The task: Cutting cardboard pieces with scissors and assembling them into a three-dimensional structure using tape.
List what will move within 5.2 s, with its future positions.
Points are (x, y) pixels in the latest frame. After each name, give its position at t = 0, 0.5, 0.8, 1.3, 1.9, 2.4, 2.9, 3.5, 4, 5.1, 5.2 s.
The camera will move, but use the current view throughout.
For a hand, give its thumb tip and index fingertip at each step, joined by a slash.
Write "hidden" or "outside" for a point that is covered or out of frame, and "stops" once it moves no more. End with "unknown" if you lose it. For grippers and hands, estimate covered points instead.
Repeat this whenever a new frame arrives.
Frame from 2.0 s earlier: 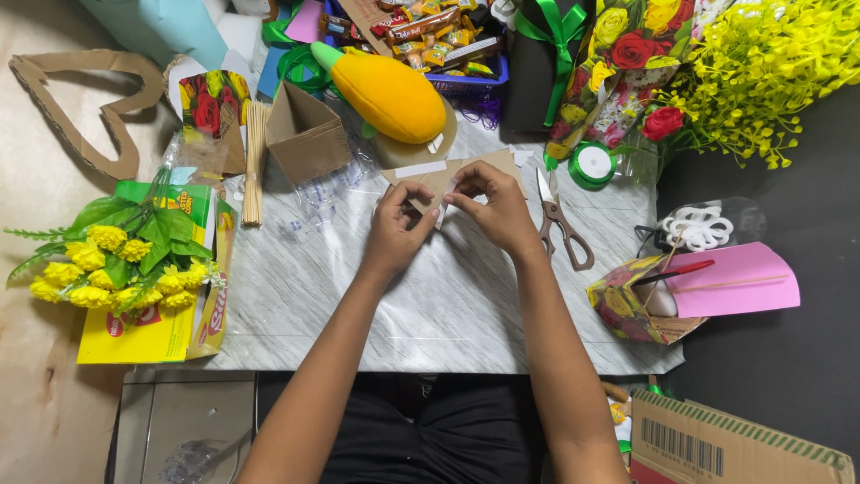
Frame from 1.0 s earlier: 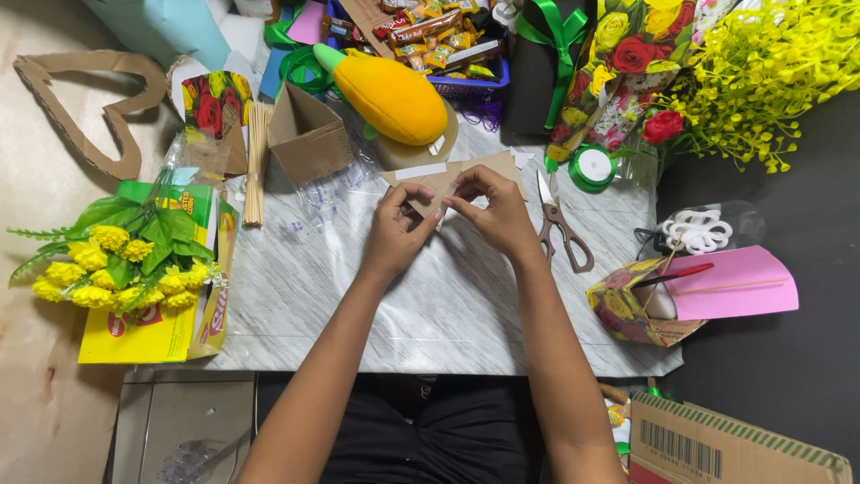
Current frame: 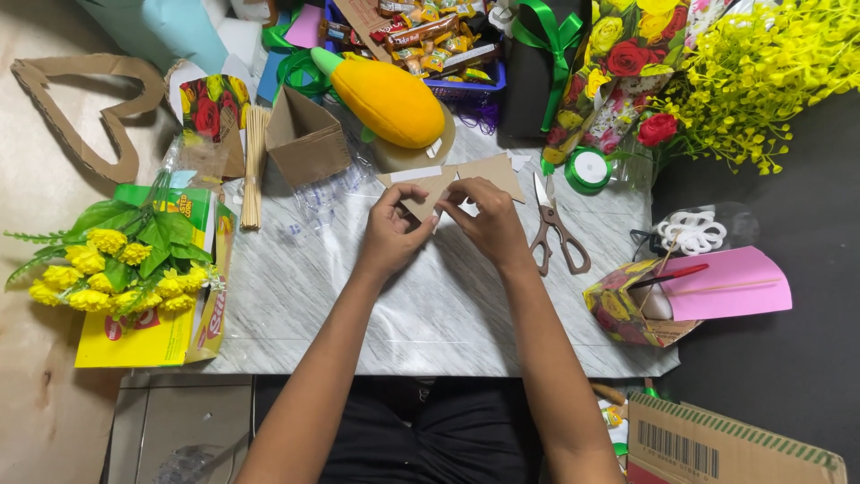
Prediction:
flat triangular cardboard piece: (423, 191) (426, 194) (428, 193) (428, 194) (430, 195) (428, 196) (443, 210) (440, 213) (443, 206) (445, 220) (446, 221)
white tape backing strip: (417, 173) (419, 176) (423, 176) (423, 177) (424, 178) (420, 178) (434, 190) (431, 198) (426, 213) (443, 238) (444, 238)
left hand: (438, 220)/(425, 195) (439, 226)/(428, 201) (439, 226)/(428, 202) (442, 226)/(431, 203) (442, 228)/(431, 205) (441, 228)/(429, 204) (426, 209)/(432, 195) (427, 208)/(429, 178) (427, 213)/(413, 166) (435, 206)/(439, 209) (433, 205)/(437, 208)
right hand: (438, 202)/(445, 194) (438, 206)/(453, 190) (441, 203)/(454, 191) (445, 196)/(454, 191) (450, 194)/(488, 158) (447, 195)/(454, 184) (460, 191)/(462, 176) (459, 194)/(459, 176) (463, 196)/(484, 172) (453, 196)/(455, 195) (453, 195)/(455, 195)

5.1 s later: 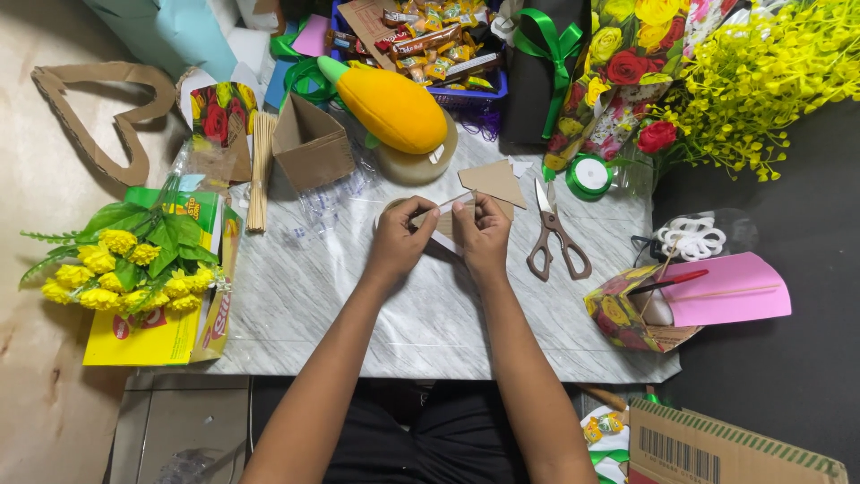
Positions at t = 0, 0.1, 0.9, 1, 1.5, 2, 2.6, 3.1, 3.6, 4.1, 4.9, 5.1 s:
flat triangular cardboard piece: (447, 225) (448, 225) (460, 200) (460, 200) (458, 188) (457, 189) (460, 188) (464, 190) (461, 202) (455, 205) (456, 212) (457, 212)
white tape backing strip: (454, 203) (455, 203) (453, 186) (453, 185) (449, 179) (447, 181) (450, 180) (457, 182) (456, 191) (460, 188) (476, 191) (486, 189)
white tape backing strip: (445, 242) (446, 242) (449, 218) (444, 214) hidden hidden hidden hidden hidden hidden (453, 229) (453, 230)
right hand: (455, 201)/(457, 200) (455, 200)/(457, 200) (475, 194)/(487, 190) (454, 201)/(460, 200) (439, 207)/(446, 195) (447, 205)/(446, 195) (440, 207)/(446, 201) (445, 207)/(447, 208) (446, 208)/(448, 213) (450, 205)/(453, 213) (496, 197)/(496, 203) (511, 194)/(510, 202)

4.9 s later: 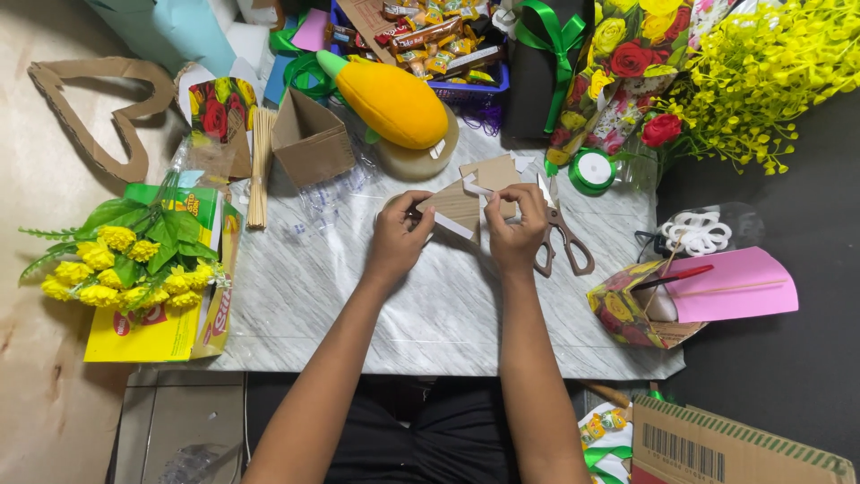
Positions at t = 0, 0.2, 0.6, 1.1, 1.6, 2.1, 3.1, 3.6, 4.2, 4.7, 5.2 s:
flat triangular cardboard piece: (457, 208) (458, 209) (458, 195) (451, 179) stops
white tape backing strip: (477, 187) (487, 184) (503, 191) (509, 187) (514, 182) stops
white tape backing strip: (454, 226) (454, 226) (456, 216) (455, 198) (440, 200) (435, 203) (455, 197) (453, 196) (455, 195) (464, 189) (464, 190)
right hand: (497, 192)/(497, 199) (513, 190)/(512, 197) (524, 189)/(521, 194) (468, 199)/(489, 174) (437, 210)/(441, 203) (434, 210)/(439, 201) (437, 204)/(454, 195) (443, 201)/(457, 197) (442, 201)/(460, 195) (437, 204)/(454, 203) (444, 201)/(447, 206)

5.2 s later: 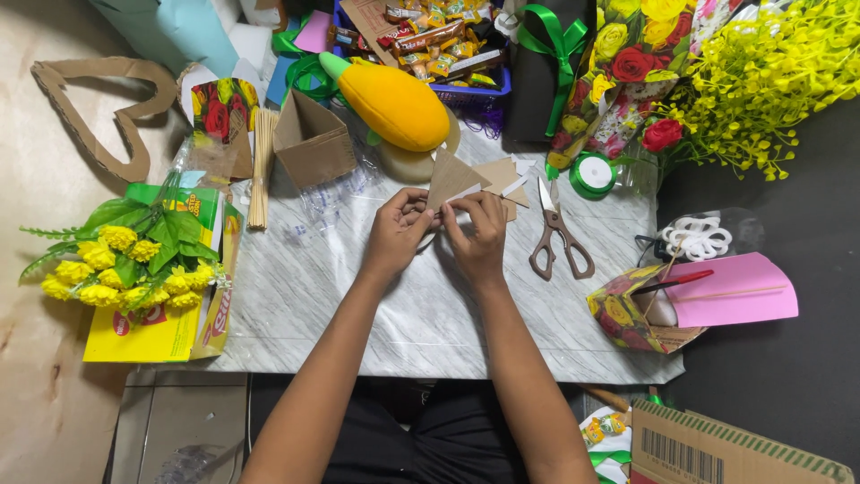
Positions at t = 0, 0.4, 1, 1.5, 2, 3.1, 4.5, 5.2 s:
flat triangular cardboard piece: (451, 179) (444, 177) (449, 181) (448, 180) (446, 179) (425, 181) (373, 186) (428, 208)
open triangular cardboard box with red and green print: (313, 141) (313, 141) (313, 141) (313, 141) (313, 141) (313, 141) (348, 63) (504, 184)
white tape backing strip: (465, 192) (470, 190) (497, 195) hidden hidden (531, 173) stops
left hand: (433, 212)/(435, 195) (423, 205)/(427, 193) (421, 203)/(426, 188) (430, 207)/(424, 178) (428, 208)/(422, 177) (390, 198)/(390, 173) (344, 208)/(339, 190) (392, 189)/(402, 174)
right hand: (444, 203)/(447, 208) (480, 194)/(482, 201) (505, 186)/(503, 181) (486, 195)/(487, 191) (484, 195)/(486, 190) (473, 203)/(470, 198) (387, 94)/(383, 86) (509, 218)/(512, 213)

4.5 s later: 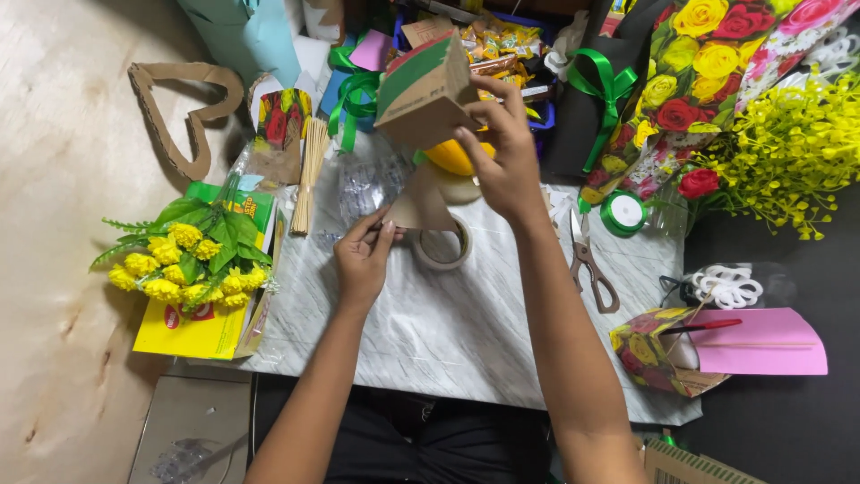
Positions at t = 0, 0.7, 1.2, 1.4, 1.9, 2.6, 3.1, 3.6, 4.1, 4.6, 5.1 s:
flat triangular cardboard piece: (421, 206) (473, 232) (483, 236) (483, 236) (484, 237) (480, 239) (475, 241) (483, 237) (474, 243) (471, 241) (481, 241)
open triangular cardboard box with red and green print: (426, 94) (556, 219) (564, 234) (568, 240) (583, 248) (578, 261) (542, 268) (590, 255) (587, 241) (578, 240) (578, 240)
left hand: (392, 225)/(387, 206) (440, 211)/(451, 198) (459, 210)/(462, 199) (459, 210)/(462, 199) (458, 211)/(464, 204) (461, 212)/(463, 206) (472, 219)/(475, 212) (462, 213)/(463, 205) (453, 211)/(453, 205) (459, 212)/(463, 199) (471, 212)/(480, 197)
right hand: (458, 126)/(456, 119) (548, 250)/(552, 245) (532, 250)/(562, 261) (540, 258)/(591, 232) (551, 262)/(608, 243) (510, 272)/(592, 244) (480, 286)/(551, 245) (528, 261)/(607, 234) (541, 254)/(613, 215) (548, 252)/(583, 227) (505, 267)/(514, 250)

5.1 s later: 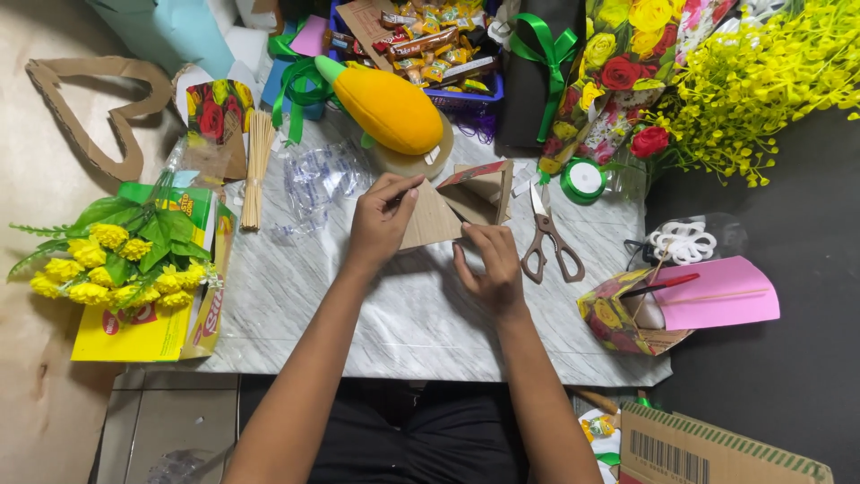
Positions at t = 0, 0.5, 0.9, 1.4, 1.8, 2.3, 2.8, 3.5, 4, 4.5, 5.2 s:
flat triangular cardboard piece: (429, 219) (434, 210) (419, 209) (390, 209) (380, 211) (394, 217) (402, 208) (392, 208) (394, 208) (381, 206) (406, 213)
open triangular cardboard box with red and green print: (480, 194) (480, 194) (480, 194) (467, 204) (486, 205) (464, 216) (468, 213) (461, 214) (467, 216) (410, 213) (382, 206)
left hand: (415, 190)/(423, 174) (399, 217)/(409, 159) (393, 201)/(423, 169) (350, 187)/(399, 166) (334, 188)/(394, 172) (404, 205)/(421, 188) (358, 175)/(432, 177) (344, 178)/(417, 172) (339, 178)/(418, 174) (343, 165)/(424, 179) (360, 182)/(423, 184)
right hand: (457, 243)/(462, 225) (460, 239)/(464, 234) (427, 259)/(440, 241) (445, 248)/(512, 192) (481, 237)/(515, 196) (424, 270)/(497, 199) (426, 245)/(499, 204) (442, 239)/(511, 211) (446, 242)/(521, 223) (389, 243)/(478, 223) (369, 242)/(449, 218)

